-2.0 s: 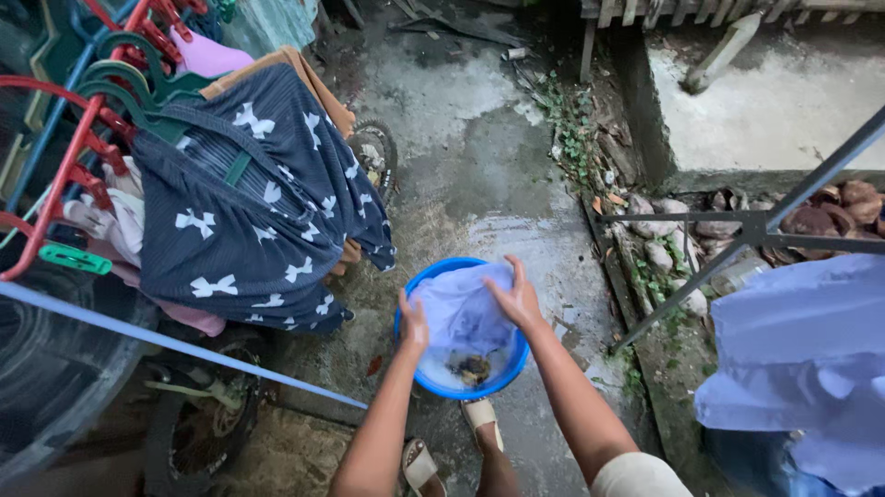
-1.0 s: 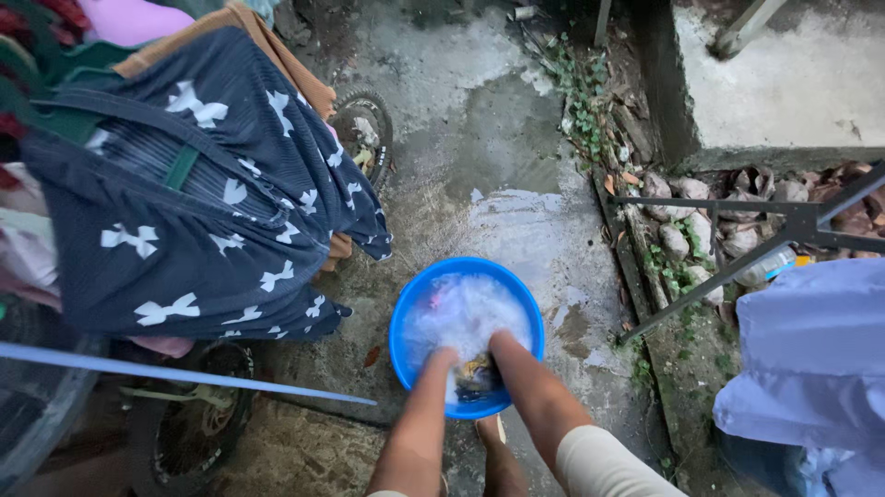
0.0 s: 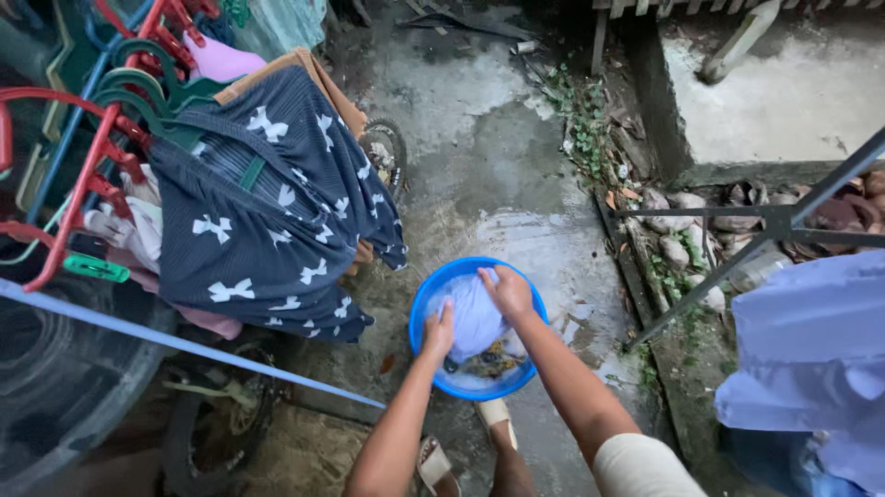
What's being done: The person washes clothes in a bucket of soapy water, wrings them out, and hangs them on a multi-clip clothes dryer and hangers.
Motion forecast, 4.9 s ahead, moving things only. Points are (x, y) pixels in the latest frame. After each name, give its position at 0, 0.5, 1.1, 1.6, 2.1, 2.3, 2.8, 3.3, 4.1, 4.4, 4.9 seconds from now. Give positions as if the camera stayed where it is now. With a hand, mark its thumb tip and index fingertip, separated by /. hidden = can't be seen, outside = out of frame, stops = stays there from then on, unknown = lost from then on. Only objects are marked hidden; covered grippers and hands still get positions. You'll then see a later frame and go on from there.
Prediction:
white printed T-shirt: (472, 315) (471, 318) (477, 315) (454, 305) (464, 307) (468, 309) (474, 330) (480, 321) (504, 271) (472, 259) (463, 252)
left hand: (448, 299)/(451, 315) (467, 337)/(464, 314) (462, 321)/(454, 317) (454, 292)/(467, 293) (465, 327)/(429, 300) (465, 337)/(461, 305) (478, 351)/(464, 315) (471, 355)/(445, 297) (514, 276)/(488, 250) (467, 254)/(441, 238) (443, 248)/(434, 228)
right hand: (481, 270)/(496, 278) (471, 327)/(467, 304) (473, 315)/(476, 305) (424, 348)/(430, 325) (478, 293)/(489, 295) (478, 326)/(479, 321) (464, 329)/(468, 320) (475, 296)/(486, 280) (507, 244)/(474, 250) (511, 228)/(474, 226) (495, 203)/(475, 211)

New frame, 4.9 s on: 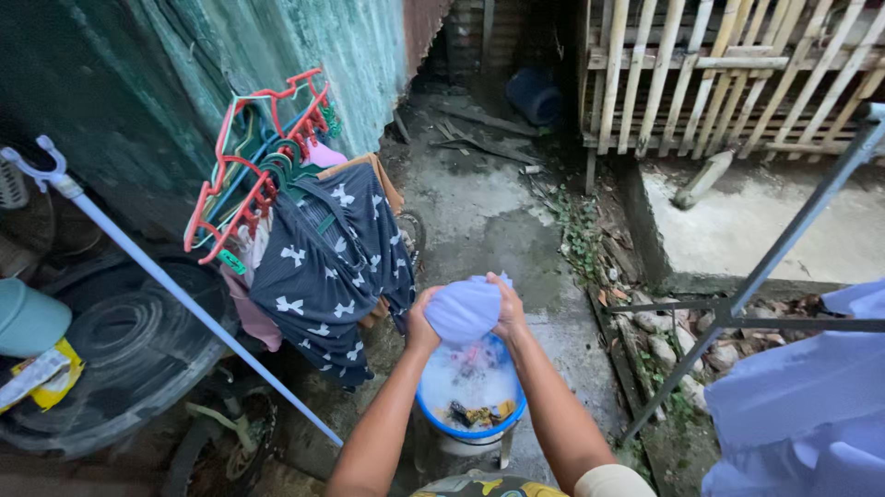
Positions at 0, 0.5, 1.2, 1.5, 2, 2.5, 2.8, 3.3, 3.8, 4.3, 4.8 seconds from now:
white printed T-shirt: (463, 309) (468, 302) (466, 292) (474, 310) (486, 349) (465, 281) (461, 264) (400, 286) (364, 286) (313, 393) (297, 423)
left hand: (448, 303)/(443, 286) (451, 310)/(459, 276) (421, 277)/(468, 276) (474, 271)/(494, 292) (513, 340)/(506, 336) (436, 264)/(440, 251) (436, 275)/(418, 232) (387, 282)/(364, 262) (321, 350)/(314, 326) (219, 399)/(230, 370) (207, 359)/(225, 349)
right hand: (492, 274)/(476, 279) (497, 261)/(474, 269) (480, 271)/(491, 267) (445, 340)/(447, 335) (436, 374)/(423, 357) (488, 275)/(498, 258) (475, 223)/(480, 215) (425, 162)/(421, 155) (396, 146)/(361, 143) (336, 253)/(324, 267) (308, 373)/(304, 371)

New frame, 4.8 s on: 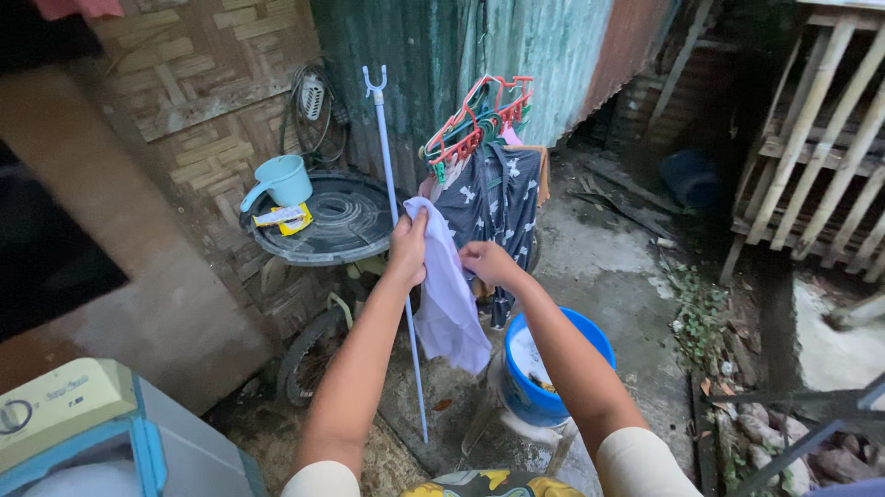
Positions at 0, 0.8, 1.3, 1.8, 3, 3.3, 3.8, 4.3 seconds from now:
white printed T-shirt: (445, 287) (441, 304) (451, 277) (483, 245) (494, 233) (503, 225) (506, 216) (504, 223)
left hand: (423, 210)/(432, 211) (402, 260)/(401, 262) (393, 259)/(392, 256) (453, 182)/(456, 166) (451, 169)/(450, 177) (461, 202)/(462, 195) (494, 181)/(499, 165) (492, 180)/(491, 181)
right hand: (460, 262)/(457, 261) (489, 200)/(479, 205) (505, 162)/(495, 163) (480, 151)/(469, 148) (484, 157)/(482, 150) (507, 145)/(507, 137) (523, 109)/(527, 109) (551, 71)/(533, 81)

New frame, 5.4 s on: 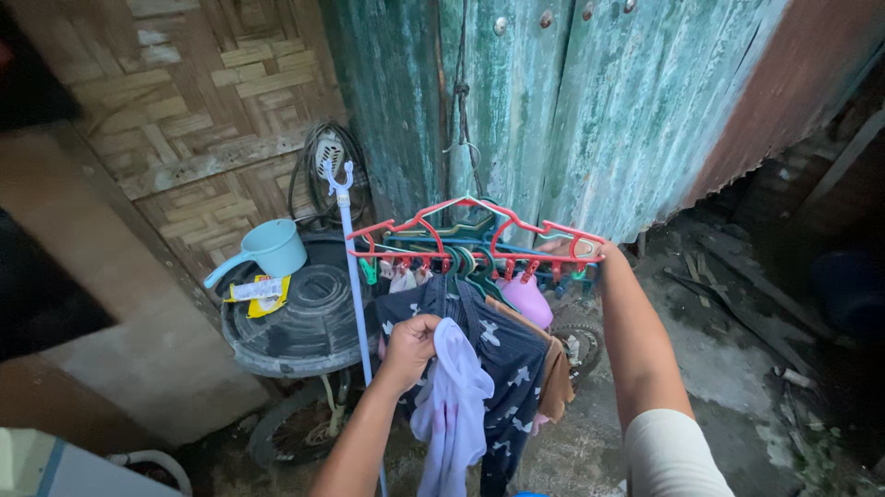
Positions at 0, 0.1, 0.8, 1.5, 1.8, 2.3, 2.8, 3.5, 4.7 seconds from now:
white printed T-shirt: (452, 403) (449, 405) (458, 404) (446, 413) (449, 417) (453, 412) (451, 409) (447, 402) (431, 410)
dark green plastic hanger: (505, 248) (505, 250) (518, 245) (584, 230) (627, 229) (651, 262) (551, 328) (512, 315) (457, 325)
left hand: (448, 336)/(447, 334) (449, 336)/(447, 334) (451, 336)/(450, 336) (448, 337)/(452, 336) (449, 344)/(457, 345) (446, 342)/(455, 321) (460, 346)/(472, 325) (456, 328)/(464, 320) (388, 349)/(393, 339)
right hand: (547, 253)/(538, 250) (544, 253)/(536, 251) (543, 255)/(541, 246) (611, 246)/(613, 239) (644, 252)/(646, 246) (680, 283)/(679, 295) (608, 333)/(625, 334) (501, 357)/(502, 350) (517, 328)/(525, 330)

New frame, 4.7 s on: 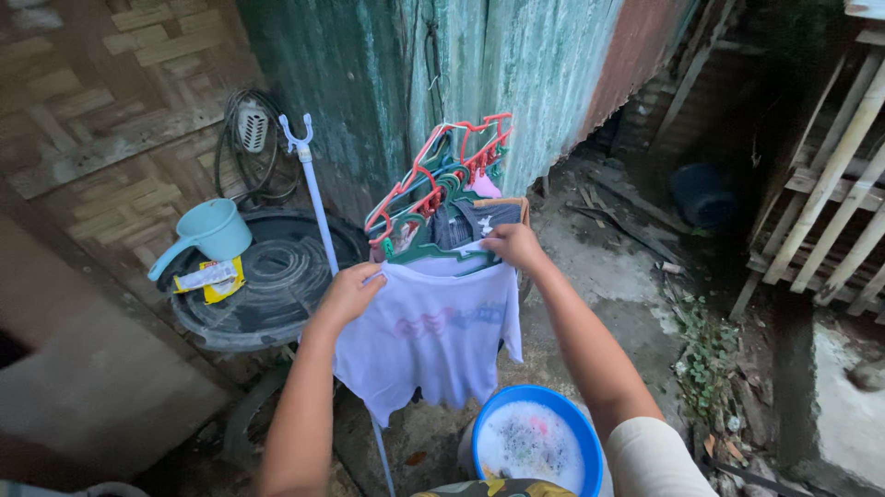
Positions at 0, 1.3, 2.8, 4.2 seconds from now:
white printed T-shirt: (429, 329) (430, 332) (422, 327) (446, 292)
dark green plastic hanger: (436, 251) (448, 248) (442, 245) (447, 209)
left hand: (383, 280)/(384, 272) (407, 271)/(404, 261) (403, 268)/(403, 257) (422, 273)/(403, 234)
right hand: (484, 246)/(490, 247) (478, 246)/(485, 243) (470, 250)/(461, 240) (478, 211)/(479, 201)

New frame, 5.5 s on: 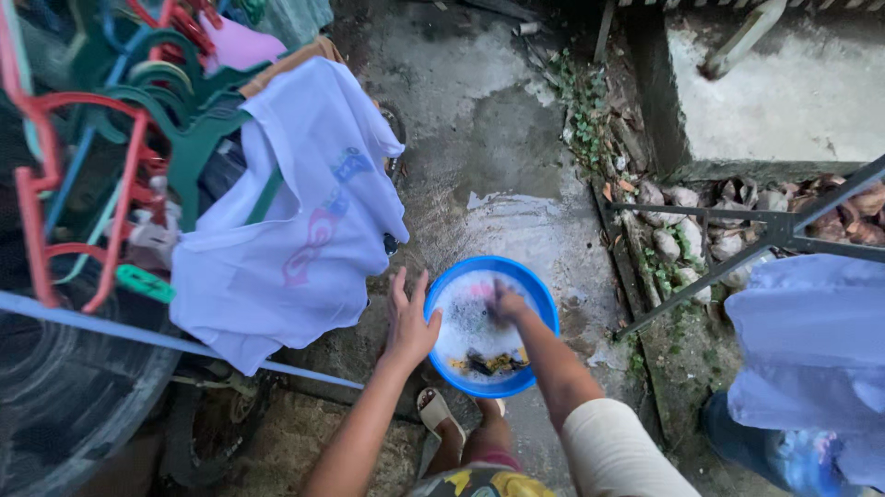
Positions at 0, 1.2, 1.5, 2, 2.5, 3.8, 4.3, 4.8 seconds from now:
small pink cloth: (483, 293) (476, 302) (483, 294) (531, 302) (526, 314) (544, 308) (540, 300) (529, 307)
green and yellow garment: (491, 362) (491, 362) (491, 362) (499, 344) (489, 319) (491, 317) (532, 333) hidden
left hand: (438, 312)/(422, 273) (452, 313)/(445, 296) (457, 305)/(449, 293) (476, 329)/(465, 314) (505, 350)/(506, 324) (467, 304)/(466, 303) (514, 337)/(504, 329) (493, 310)/(473, 291)
right hand: (482, 303)/(494, 277) (493, 280)/(498, 284) (500, 262)/(509, 270) (542, 296)/(533, 296) (523, 313)/(514, 310) (554, 314)/(540, 304) (546, 291)/(536, 287) (532, 312)/(525, 299)

